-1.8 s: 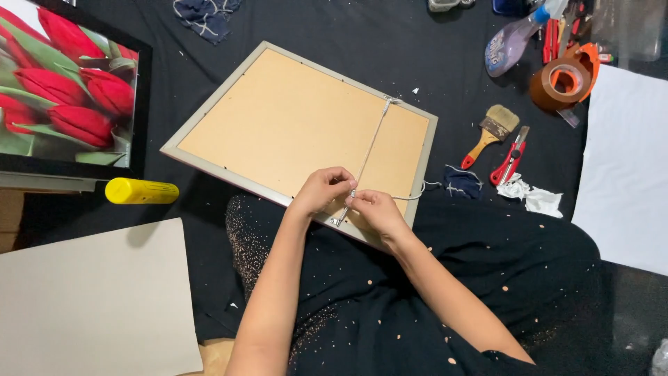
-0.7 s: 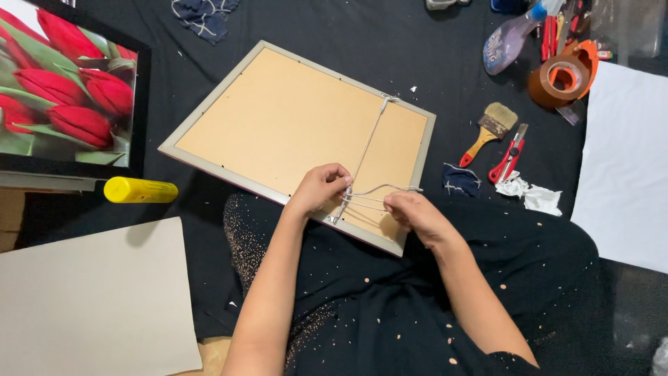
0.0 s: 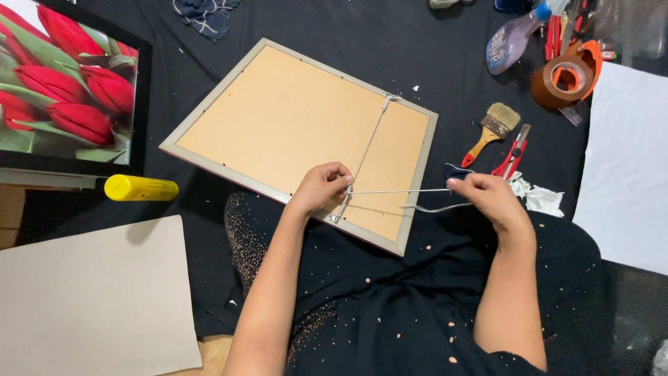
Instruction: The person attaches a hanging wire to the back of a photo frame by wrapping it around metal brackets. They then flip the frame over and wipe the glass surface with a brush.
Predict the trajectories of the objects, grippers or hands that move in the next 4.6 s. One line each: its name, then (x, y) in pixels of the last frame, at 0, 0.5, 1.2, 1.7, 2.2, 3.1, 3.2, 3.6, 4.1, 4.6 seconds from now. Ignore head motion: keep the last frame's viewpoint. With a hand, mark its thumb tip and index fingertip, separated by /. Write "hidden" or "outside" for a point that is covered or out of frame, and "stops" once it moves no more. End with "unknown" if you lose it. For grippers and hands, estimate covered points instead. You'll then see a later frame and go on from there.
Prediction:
white hanging cord: (352, 191) (351, 186) (351, 184) (350, 184) (350, 186) (357, 186) (358, 185) (357, 186) (360, 187) (361, 181)
left hand: (351, 179)/(353, 180) (351, 181)/(353, 180) (350, 180)/(352, 179) (350, 179)/(353, 180) (351, 180)/(354, 179) (354, 186)/(359, 184) (351, 193)/(359, 188) (336, 202)/(338, 200) (351, 223)/(354, 214) (359, 191)/(356, 184)
right hand: (449, 184)/(461, 197) (360, 196)/(359, 188) (348, 200)/(351, 195) (353, 195)/(345, 194) (348, 196)/(344, 197) (347, 197)/(349, 201) (348, 199)/(348, 201) (350, 193)/(347, 201) (342, 195)/(344, 202) (345, 201)/(342, 197)

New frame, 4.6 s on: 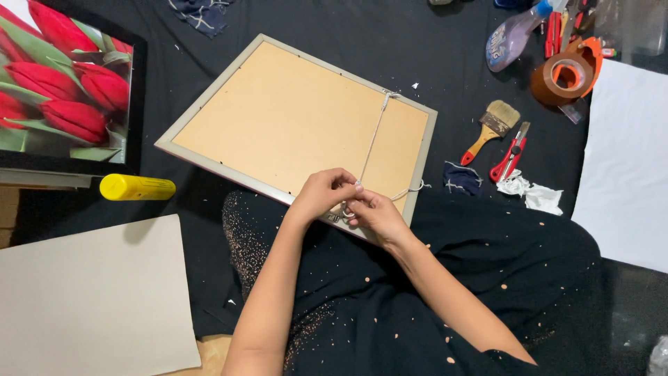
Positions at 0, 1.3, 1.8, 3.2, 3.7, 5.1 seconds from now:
white hanging cord: (361, 181) (349, 189) (348, 188) (350, 182) (349, 184) (352, 179)
left hand: (359, 192)/(356, 184) (344, 188)/(346, 185) (345, 190)/(348, 185) (345, 186)/(348, 183) (347, 186)/(350, 181) (349, 191)/(348, 190)
right hand: (344, 201)/(342, 197) (472, 166)/(476, 186) (359, 203)/(362, 192) (345, 200)/(350, 199) (348, 192)/(343, 196) (351, 203)/(350, 203)

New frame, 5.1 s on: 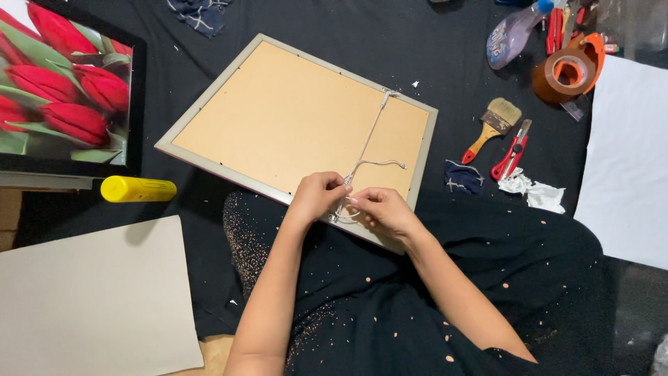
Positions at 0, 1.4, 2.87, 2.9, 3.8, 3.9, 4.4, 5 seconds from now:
left hand: (349, 191)/(347, 190) (346, 190)/(348, 188) (344, 186)/(347, 185) (344, 186)/(347, 185) (334, 208)/(332, 209) (345, 220)/(343, 221) (351, 193)/(346, 193) (345, 191)/(346, 191)
right hand: (350, 203)/(350, 203) (344, 200)/(348, 196) (341, 201)/(344, 201) (341, 200)/(342, 201) (344, 190)/(341, 195) (337, 197)/(337, 200) (342, 203)/(336, 199) (375, 186)/(372, 193)

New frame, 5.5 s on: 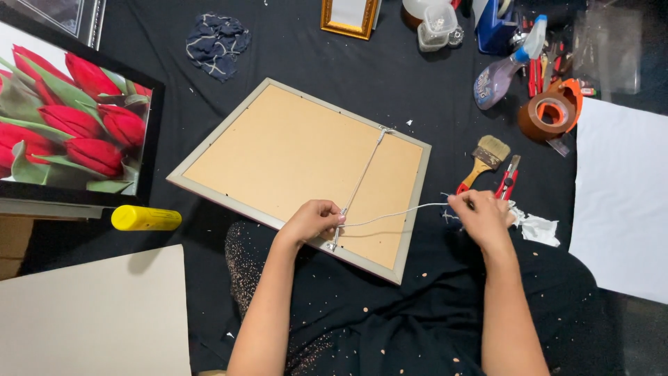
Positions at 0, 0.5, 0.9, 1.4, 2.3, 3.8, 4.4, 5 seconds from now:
left hand: (344, 222)/(344, 220) (345, 222)/(344, 219) (341, 218)/(345, 219) (339, 214)/(343, 217) (340, 236)/(345, 224) (345, 221)/(346, 223) stops
right hand: (448, 196)/(454, 201) (340, 232)/(344, 229) (343, 233)/(346, 231) (339, 231)/(344, 231) (343, 229)/(336, 228) (344, 235)/(344, 236) (434, 202)/(436, 214) (340, 236)/(343, 232)

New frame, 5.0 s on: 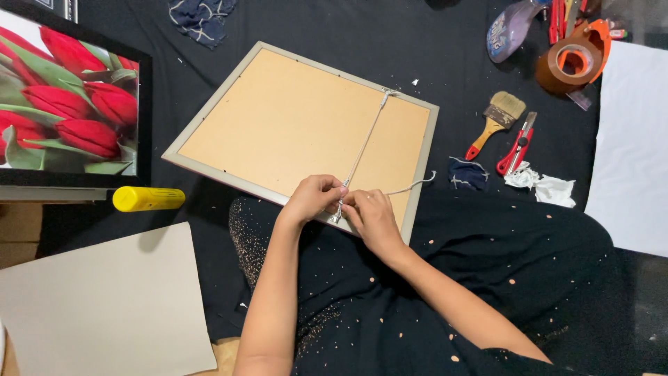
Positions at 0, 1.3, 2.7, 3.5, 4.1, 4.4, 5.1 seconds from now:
right hand: (343, 209)/(345, 205) (343, 204)/(342, 207) (341, 210)/(339, 207) (344, 208)/(341, 202) (398, 192)/(393, 187) (446, 175)/(448, 168) (344, 206)/(348, 202)

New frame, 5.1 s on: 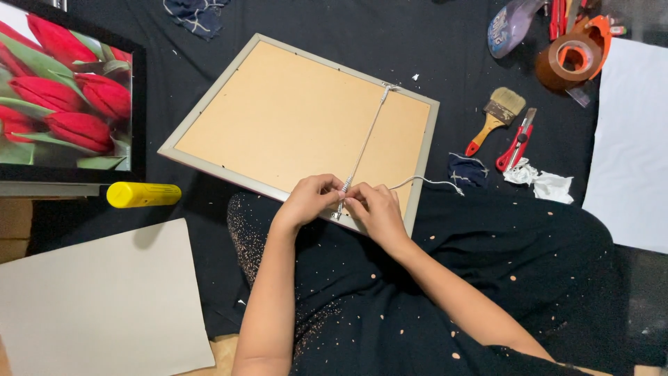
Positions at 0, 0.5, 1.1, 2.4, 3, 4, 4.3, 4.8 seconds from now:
right hand: (345, 202)/(349, 198) (344, 203)/(348, 200) (346, 202)/(341, 202) (339, 210)/(342, 208) (346, 204)/(346, 204) (416, 181)/(411, 186) (428, 176)/(434, 164) (351, 205)/(353, 202)

